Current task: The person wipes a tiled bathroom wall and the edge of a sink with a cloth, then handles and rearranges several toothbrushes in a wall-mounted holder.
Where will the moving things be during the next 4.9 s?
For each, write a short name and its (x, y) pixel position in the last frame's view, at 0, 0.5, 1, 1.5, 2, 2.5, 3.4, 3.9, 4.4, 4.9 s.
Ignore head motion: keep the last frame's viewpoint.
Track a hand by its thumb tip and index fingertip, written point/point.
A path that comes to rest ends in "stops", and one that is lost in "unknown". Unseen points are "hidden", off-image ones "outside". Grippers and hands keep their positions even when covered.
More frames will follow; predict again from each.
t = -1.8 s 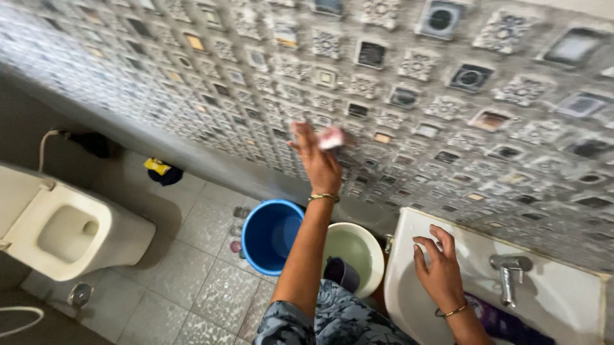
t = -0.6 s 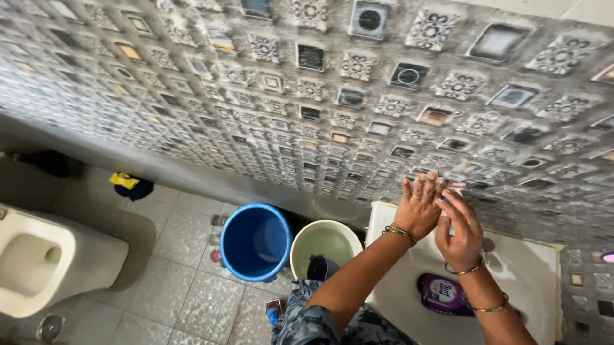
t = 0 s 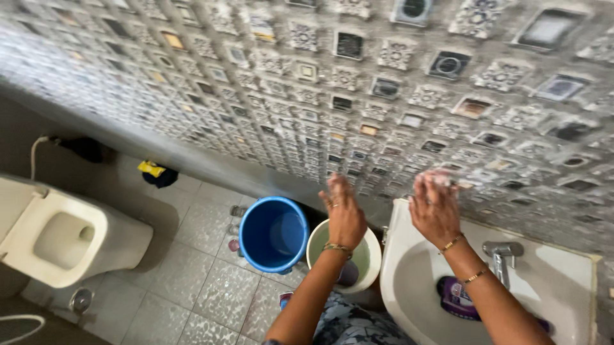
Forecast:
small pink soapy cloth: (440, 180) (276, 141) (356, 164) (473, 198) (363, 167) (275, 153) (452, 205) (406, 192) (304, 167) (311, 173)
left hand: (356, 211)/(344, 178) (275, 230)/(244, 214) (298, 217)/(263, 198) (358, 197)/(335, 168) (325, 210)/(306, 185) (271, 232)/(246, 216) (343, 209)/(327, 188) (335, 208)/(320, 187) (300, 225)/(281, 207) (283, 226)/(265, 211)
right hand: (410, 201)/(419, 178) (287, 161)/(271, 142) (351, 183)/(344, 165) (437, 214)/(458, 196) (354, 185)/(351, 166) (291, 171)/(274, 155) (429, 215)/(440, 200) (393, 213)/(398, 191) (315, 186)/(301, 169) (319, 198)/(310, 174)

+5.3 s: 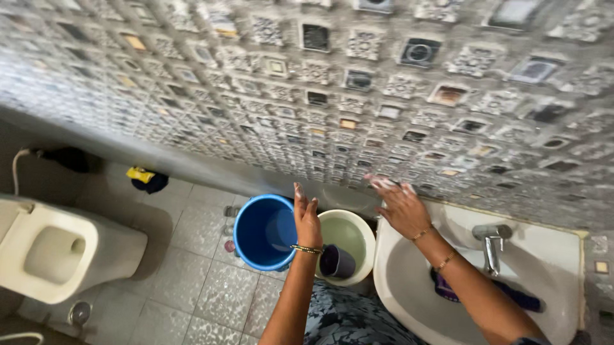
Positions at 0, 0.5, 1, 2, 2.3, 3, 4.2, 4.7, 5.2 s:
small pink soapy cloth: (381, 182) (440, 195) (389, 186) (372, 188) (340, 188) (334, 185) (267, 150) (277, 158) (305, 184)
left hand: (314, 200)/(296, 184) (335, 199)/(319, 181) (291, 211)/(272, 195) (264, 213)/(245, 200) (265, 213)/(246, 201) (258, 212)/(239, 201) (240, 218)/(220, 207) (242, 224)/(220, 215) (236, 238)/(215, 228)
right hand: (374, 210)/(375, 181) (399, 211)/(437, 196) (392, 169)/(402, 164) (370, 184)/(372, 186) (338, 185)/(340, 182) (329, 186)/(332, 189) (280, 150)/(266, 144) (280, 158)/(273, 149) (300, 185)/(305, 185)

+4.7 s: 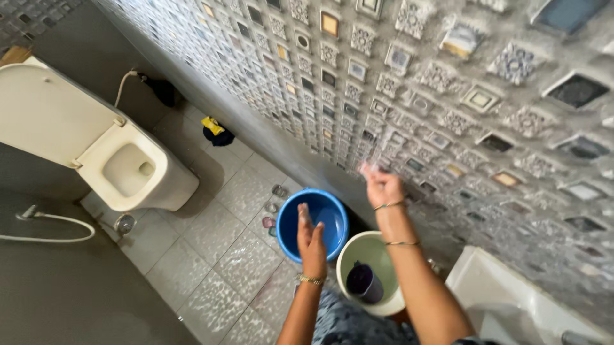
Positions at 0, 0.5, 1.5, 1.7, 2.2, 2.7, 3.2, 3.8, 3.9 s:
small pink soapy cloth: (369, 170) (381, 204) (368, 187) (406, 211) (412, 215) (394, 197) (470, 245) (380, 182) (395, 188)
left hand: (320, 226)/(301, 207) (308, 236)/(290, 217) (327, 228)/(309, 206) (335, 227)/(317, 203) (346, 226)/(330, 203) (335, 227)/(316, 205) (357, 227)/(339, 202) (345, 225)/(326, 201) (348, 226)/(329, 200)
right hand: (374, 172)/(368, 159) (376, 203)/(380, 205) (365, 186)/(365, 186) (405, 214)/(408, 214) (414, 209)/(412, 205) (391, 195)/(392, 194) (470, 243)/(475, 241) (382, 180)/(380, 177) (392, 189)/(391, 187)

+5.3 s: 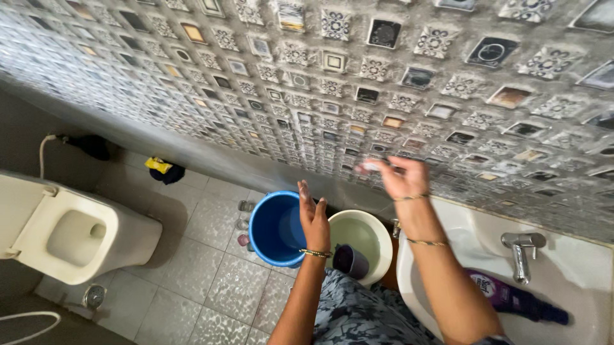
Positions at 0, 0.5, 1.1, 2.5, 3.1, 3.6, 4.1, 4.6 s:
small pink soapy cloth: (370, 167) (371, 163) (371, 157) (597, 90) outside hidden hidden hidden
left hand: (322, 201)/(300, 183) (336, 197)/(314, 176) (314, 195)/(291, 176) (471, 110)/(487, 78) (512, 94)/(555, 55) (596, 119)/outside outside outside
right hand: (392, 157)/(377, 159) (380, 160)/(374, 156) (395, 140)/(386, 141) (564, 110)/(592, 76) outside outside outside outside

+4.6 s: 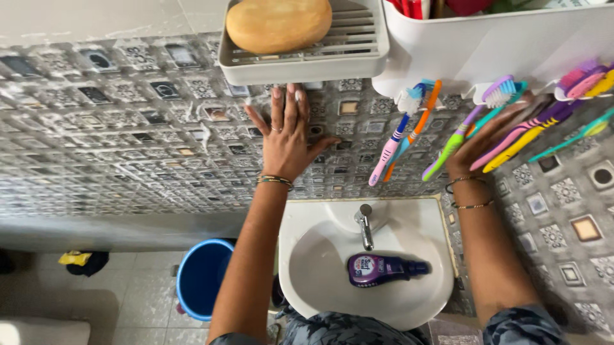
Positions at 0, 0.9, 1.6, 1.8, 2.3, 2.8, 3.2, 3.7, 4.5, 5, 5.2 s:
small pink soapy cloth: hidden hidden (452, 112) (436, 127) (404, 116) (402, 116) (434, 123) (372, 107) (326, 118) (334, 114) (317, 115)
left hand: (336, 141)/(299, 92) (322, 168)/(310, 140) (330, 173)/(304, 137) (330, 171)/(303, 135) (333, 175)/(306, 138) (334, 174)/(313, 135) (329, 177)/(314, 137) (316, 179)/(302, 139) (288, 176)/(267, 136) (274, 175)/(250, 138) (274, 175)/(249, 138)
right hand: (474, 110)/(522, 92) (452, 130)/(472, 108) (430, 124)/(440, 102) (422, 139)/(425, 114) (400, 125)/(409, 108) (385, 133)/(391, 113) (411, 137)/(422, 114) (359, 127)/(365, 100) (304, 141)/(319, 111) (297, 134)/(327, 108) (286, 141)/(309, 110)

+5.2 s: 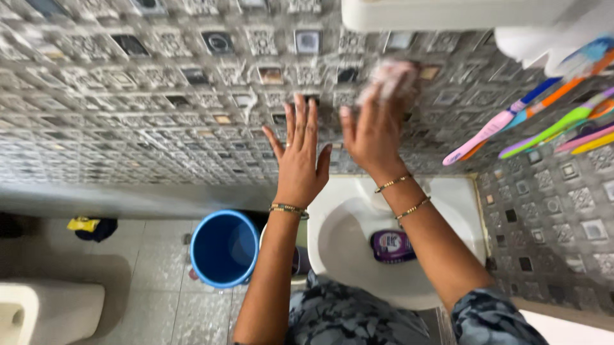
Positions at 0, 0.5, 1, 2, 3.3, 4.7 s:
small pink soapy cloth: (390, 80) (374, 73) (357, 88) (294, 94) (312, 106) (355, 124)
left hand: (327, 149)/(308, 103) (319, 143)/(300, 98) (314, 150)/(300, 101) (335, 123)/(315, 94) (306, 132)/(320, 109) (362, 153)/(364, 119)
right hand: (345, 109)/(382, 73) (329, 109)/(359, 71) (321, 117)/(345, 81) (372, 143)/(395, 118) (372, 168)/(392, 143) (384, 190)/(403, 163)

